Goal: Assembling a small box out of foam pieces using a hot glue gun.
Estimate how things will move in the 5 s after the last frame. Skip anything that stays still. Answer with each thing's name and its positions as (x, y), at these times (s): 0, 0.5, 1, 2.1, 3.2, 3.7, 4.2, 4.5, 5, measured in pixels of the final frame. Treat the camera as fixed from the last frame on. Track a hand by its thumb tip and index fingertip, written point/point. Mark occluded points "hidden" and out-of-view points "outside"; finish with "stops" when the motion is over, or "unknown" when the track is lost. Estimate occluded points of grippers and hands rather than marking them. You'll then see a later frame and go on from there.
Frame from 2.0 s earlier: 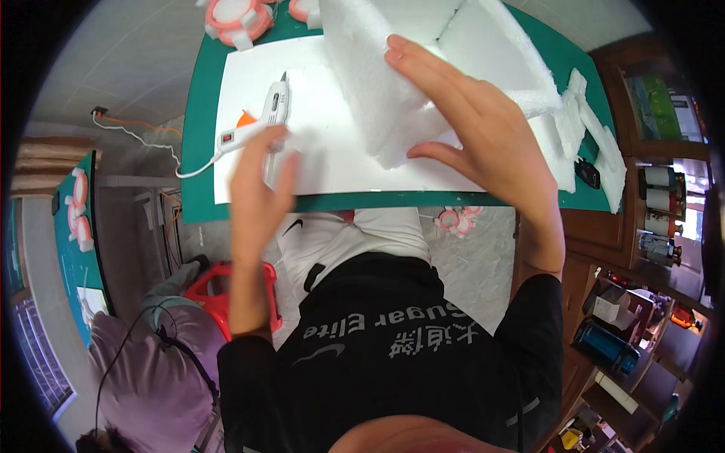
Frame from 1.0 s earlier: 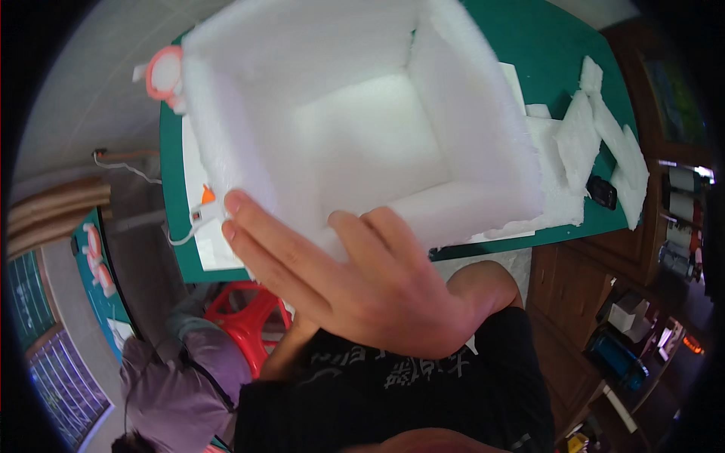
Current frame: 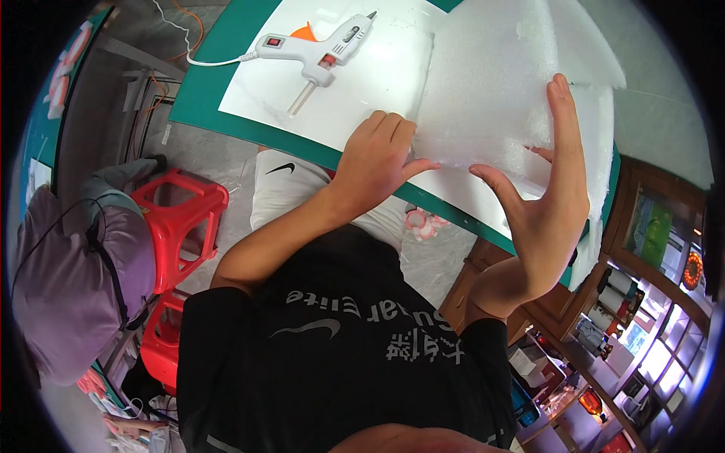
open white foam box: (510, 85) (511, 84) (517, 81) (520, 87) (550, 132) (539, 136) (548, 143) (543, 143) (536, 141)
left hand: (428, 166)/(409, 129) (425, 163)/(407, 143) (426, 159)/(412, 142) (423, 161)/(420, 113) (523, 168)/(497, 133) (554, 211)/(516, 168) (572, 215)/(521, 174) (534, 228)/(537, 167) (529, 258)/(512, 191)
right hand: (474, 157)/(545, 79) (474, 158)/(546, 79) (474, 157)/(548, 80) (479, 158)/(549, 84) (489, 150)/(507, 101) (459, 147)/(471, 97) (456, 152)/(475, 101) (457, 156)/(480, 104) (469, 164)/(492, 107)

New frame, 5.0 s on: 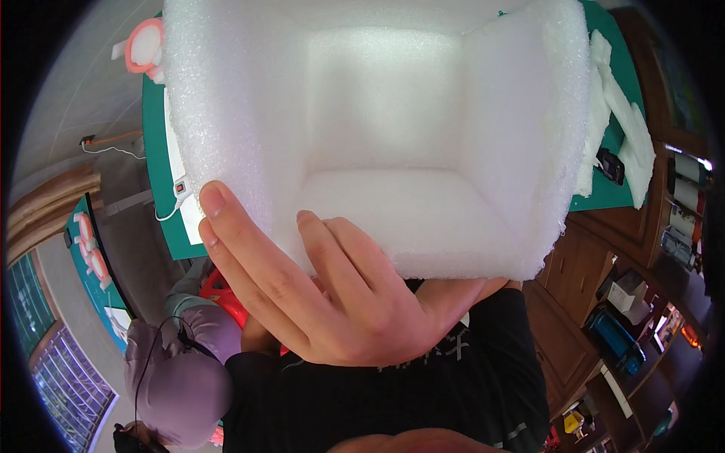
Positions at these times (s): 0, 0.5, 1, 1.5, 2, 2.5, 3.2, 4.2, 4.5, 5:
open white foam box: (379, 130) (390, 116) (395, 69) (394, 59) (398, 59) (392, 70) (404, 73) (322, 100) (313, 95) (331, 98)
left hand: (493, 261)/(380, 222) (367, 222)/(318, 180) (330, 188)/(279, 137) (316, 169)/(275, 122) (315, 167)/(252, 102) (306, 181)/(260, 97) (307, 176)/(259, 100) (228, 212)/(154, 172) (226, 214)/(156, 179) (251, 211)/(177, 172)
right hand: (267, 263)/(229, 215) (287, 241)/(231, 197) (313, 204)/(232, 109) (313, 181)/(249, 90) (306, 185)/(245, 96) (305, 188)/(254, 99) (553, 197)/(595, 165) (410, 228)/(457, 165) (456, 216)/(482, 167) (597, 140)/(617, 129)

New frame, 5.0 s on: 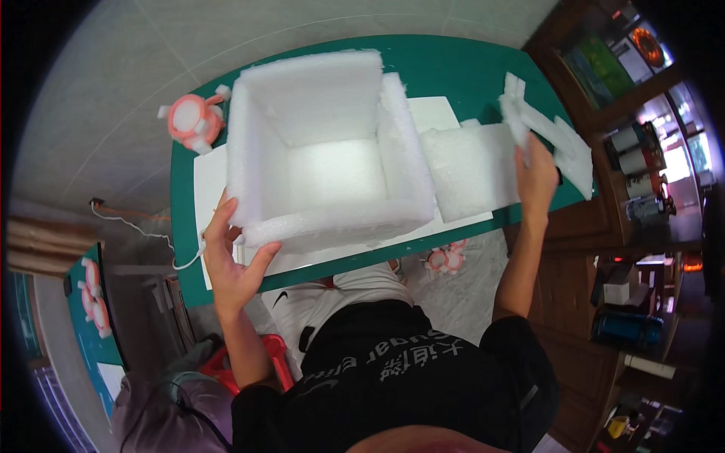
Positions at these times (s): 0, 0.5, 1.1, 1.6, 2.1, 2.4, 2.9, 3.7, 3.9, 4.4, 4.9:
open white foam box: (326, 156) (308, 168) (326, 171) (328, 165) (324, 159) (330, 156) (318, 154) (320, 161) (329, 150) (315, 159) (312, 160)
small rectangular foam sheet: (515, 125) (399, 109) (351, 121) (344, 105) (321, 171) (299, 164) (268, 185) (511, 63) (562, 112) (593, 169) (524, 134)
left hand: (271, 240)/(224, 196) (282, 237)/(238, 191) (290, 235)/(246, 187) (291, 235)/(246, 187) (285, 235)/(245, 187) (291, 245)/(244, 188) (292, 229)/(243, 187) (297, 238)/(250, 188) (285, 240)/(242, 192) (256, 239)/(210, 200) (248, 239)/(205, 202)
right hand: (519, 151)/(529, 135) (505, 120)/(494, 79) (438, 92)/(428, 69) (440, 102)/(436, 76) (364, 56)/(351, 45) (299, 65)/(297, 69) (349, 161)/(354, 131) (577, 115)/(583, 104) (583, 160)/(595, 162) (570, 204)/(585, 207) (508, 164)/(517, 152)

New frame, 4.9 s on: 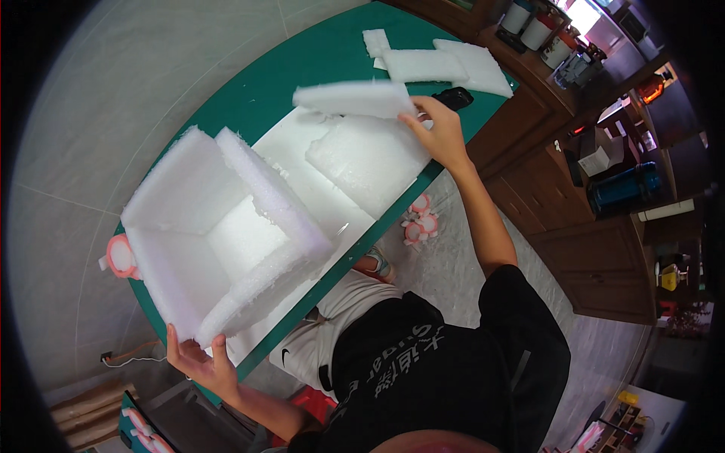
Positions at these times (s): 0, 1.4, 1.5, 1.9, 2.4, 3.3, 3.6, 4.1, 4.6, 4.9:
open white foam box: (223, 238) (218, 238) (219, 238) (219, 232) (195, 272) (188, 270) (183, 270) (181, 270) stops
small rectangular foam sheet: (356, 100) (261, 171) stops
large square foam sheet: (481, 70) (510, 43) (518, 31) (364, 59) (219, 276) (196, 282) (189, 291) (179, 321) (175, 325) (169, 331)
left hand: (214, 333)/(166, 325) (240, 322)/(182, 314) (240, 321)/(182, 312) (241, 313)/(184, 305) (256, 302)/(193, 299) (259, 299)/(198, 295) (260, 302)/(196, 296) (272, 312)/(194, 295) (262, 303)/(195, 293) (265, 304)/(196, 294)
right hand: (404, 119)/(405, 102) (540, 70)/(540, 69) (552, 65)/(553, 63) (481, 79)/(452, 54) (388, 184)/(358, 161) (365, 193)/(344, 179) (335, 214)/(341, 140) (325, 238)/(329, 135) (319, 226)/(321, 140) (324, 231)/(321, 155)

